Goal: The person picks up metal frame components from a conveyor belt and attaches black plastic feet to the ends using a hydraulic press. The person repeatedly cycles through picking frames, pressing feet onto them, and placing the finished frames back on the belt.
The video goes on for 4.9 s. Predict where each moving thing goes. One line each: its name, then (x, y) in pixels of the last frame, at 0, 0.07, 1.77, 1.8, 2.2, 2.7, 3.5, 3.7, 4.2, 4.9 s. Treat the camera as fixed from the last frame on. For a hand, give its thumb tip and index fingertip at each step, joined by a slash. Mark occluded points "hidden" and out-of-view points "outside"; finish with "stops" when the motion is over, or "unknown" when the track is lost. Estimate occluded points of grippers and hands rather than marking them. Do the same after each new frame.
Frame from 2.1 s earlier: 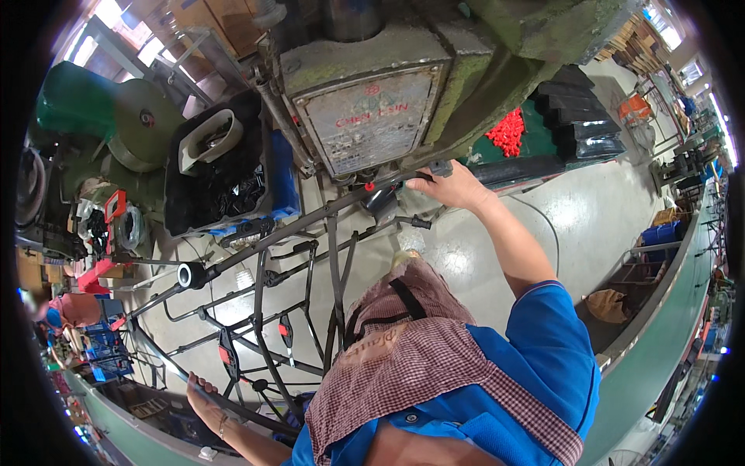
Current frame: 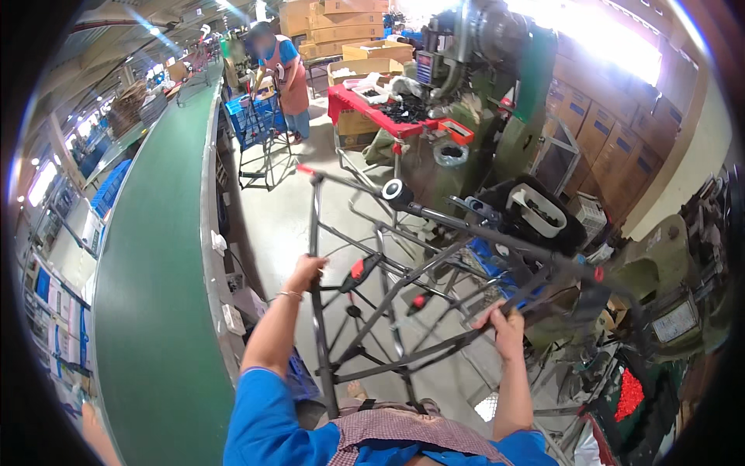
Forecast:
black metal stroller frame: (413, 285) (413, 284) (406, 194) (404, 192) (402, 157) (410, 162) (416, 130) stops
left hand: (326, 257)/(319, 261) (331, 263)/(325, 268) (409, 131)/(408, 127) (409, 131)/(408, 127) (417, 138)/(417, 137) (428, 127)/(430, 127) (412, 119)/(414, 121) (414, 117)/(417, 118) (411, 125)/(414, 123) (410, 124)/(415, 122)
right hand: (492, 317)/(490, 317) (488, 299)/(486, 299) (472, 314)/(463, 320) (471, 319)/(462, 325) (475, 339)/(457, 355) (444, 320)/(434, 336) (434, 247)/(431, 256) (440, 235)/(435, 244) stops

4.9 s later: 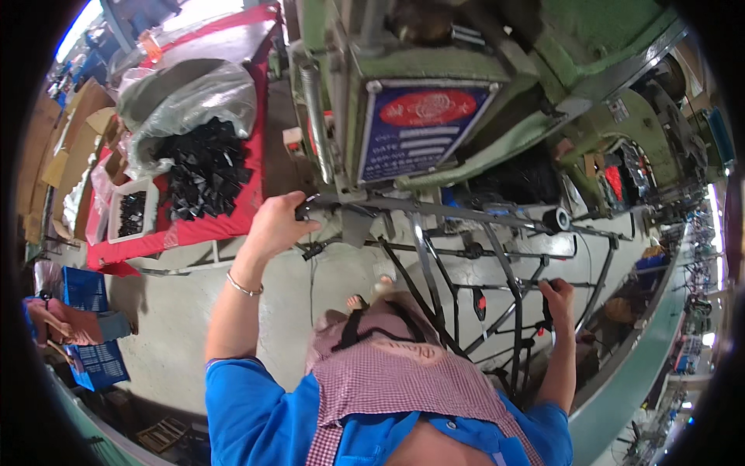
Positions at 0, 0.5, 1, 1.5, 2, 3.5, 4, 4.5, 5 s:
black metal stroller frame: (471, 268) (469, 286) (507, 323) (548, 374) (374, 339) (151, 364) stops
small black plastic piece: hidden hidden hidden hidden hidden hidden hidden (192, 206) (246, 255)
left hand: (317, 226)/(306, 209) (320, 278)/(310, 267) (555, 321)/(556, 292) (661, 435)/(650, 427) unknown
right hand: (544, 284)/(547, 292) (512, 308)/(515, 310) (486, 375)/(492, 372) (456, 407)/(464, 401) (385, 415)/(384, 407) (392, 182)/(394, 176) (401, 179)/(404, 175) (396, 174)/(399, 176) (388, 157)/(389, 164)

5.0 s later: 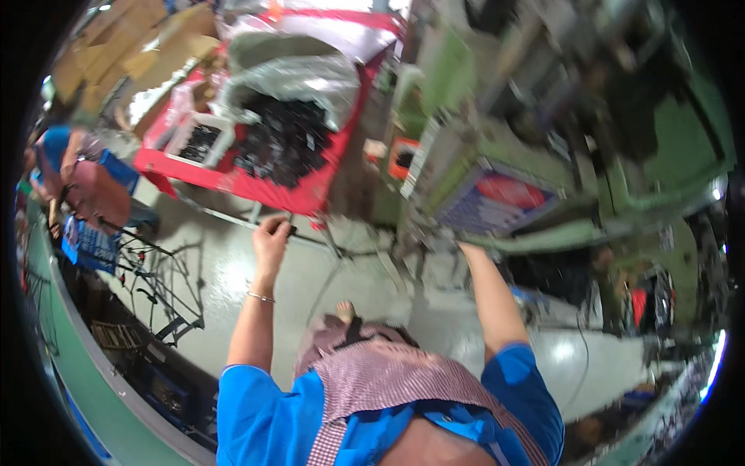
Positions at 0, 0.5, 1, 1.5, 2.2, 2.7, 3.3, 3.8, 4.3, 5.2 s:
small black plastic piece: (290, 230) (339, 255) (407, 241) (424, 234) (428, 245) (428, 245) hidden hidden hidden hidden
left hand: (288, 223)/(288, 219) (338, 250)/(338, 245) (392, 229)/(391, 229) (417, 223)/(414, 228) (305, 195)/(303, 192) (358, 217)/(357, 212) (487, 302)/(485, 301) (507, 259)/(514, 256) (506, 257)/(508, 253) (591, 354)/(592, 351)
right hand: (451, 204)/(449, 211) (429, 232)/(433, 242) (431, 227)/(439, 235) (438, 255)/(437, 257) (436, 282)/(435, 282) (427, 287)/(427, 287) (501, 358)/(498, 360) (529, 400)/(527, 401) (611, 366)/(609, 367) (627, 332)/(630, 326)

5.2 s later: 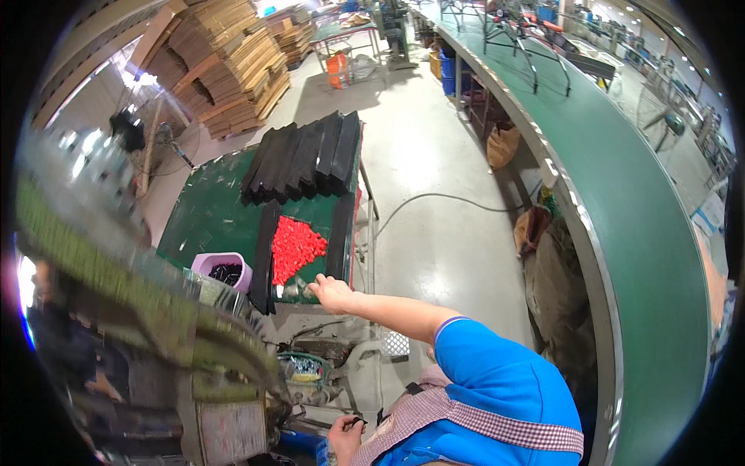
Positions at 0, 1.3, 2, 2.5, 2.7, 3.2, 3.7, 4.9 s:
black plastic clip: (354, 423) (355, 306) (307, 395) hidden hidden hidden hidden hidden
black fabric strap: hidden (366, 185) (384, 387) (334, 397) (333, 400) (347, 395) (337, 400) hidden
left hand: (359, 422)/(354, 419) (357, 311)/(356, 307) (300, 399)/(298, 395) (309, 394)/(307, 389) (306, 400)/(302, 394) (314, 406)/(307, 406) (315, 416)/(312, 413) (394, 348)/(394, 353)
right hand: (323, 301)/(313, 292) (369, 173)/(366, 166) (375, 380)/(360, 377) (317, 393)/(309, 386) (318, 392)/(309, 387) (330, 252)/(329, 245) (316, 249)/(319, 242) (519, 236)/(515, 239)

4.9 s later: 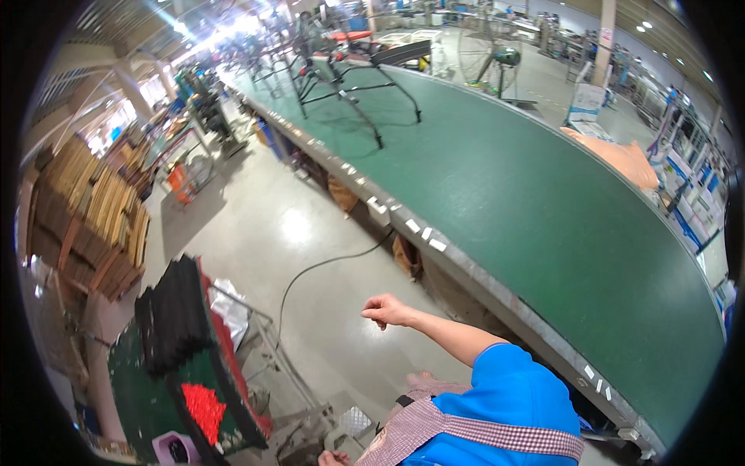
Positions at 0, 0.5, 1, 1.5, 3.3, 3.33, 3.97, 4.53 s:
black metal stroller frame: (340, 72) (340, 72) (340, 72) (349, 70) (458, 113) (451, 108) (502, 124) (616, 274)
left hand: (330, 450)/(335, 452) (356, 287)/(354, 290) (385, 159)/(376, 157) (403, 142)/(397, 139) (369, 82)/(366, 82) (363, 83)/(361, 84) (397, 75)/(400, 84) (576, 65)/(579, 83)
right hand: (366, 313)/(366, 315) (497, 268)/(500, 267) (511, 282)/(518, 280) (511, 280)/(518, 280) (627, 192)/(623, 200) (625, 177)/(621, 185) (625, 288)/(616, 291) outside

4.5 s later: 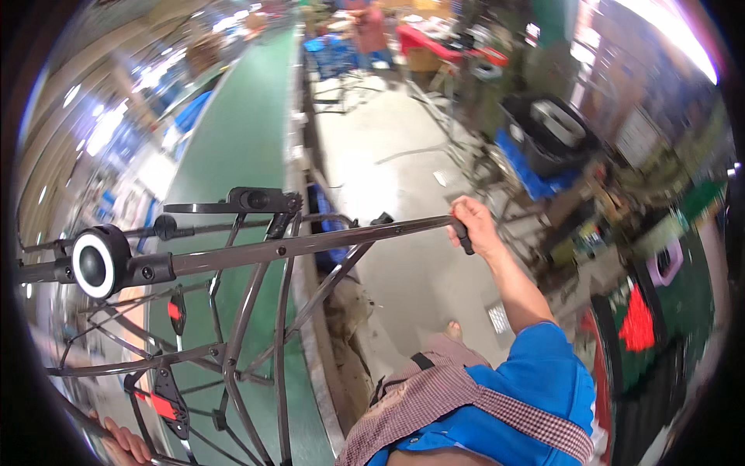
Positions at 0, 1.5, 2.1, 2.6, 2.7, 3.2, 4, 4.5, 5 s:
black metal stroller frame: (215, 315) (589, 105) (593, 111) (602, 140) (603, 139) (600, 130) (569, 117) (579, 115) (582, 107)
right hand: (457, 203)/(451, 214) (611, 223)/(607, 225) (611, 222)/(608, 220) (612, 222)/(608, 225) (612, 220)/(608, 223) (609, 226)/(610, 222) (583, 208)/(588, 210) (597, 242)/(599, 262) (601, 236)/(605, 255)

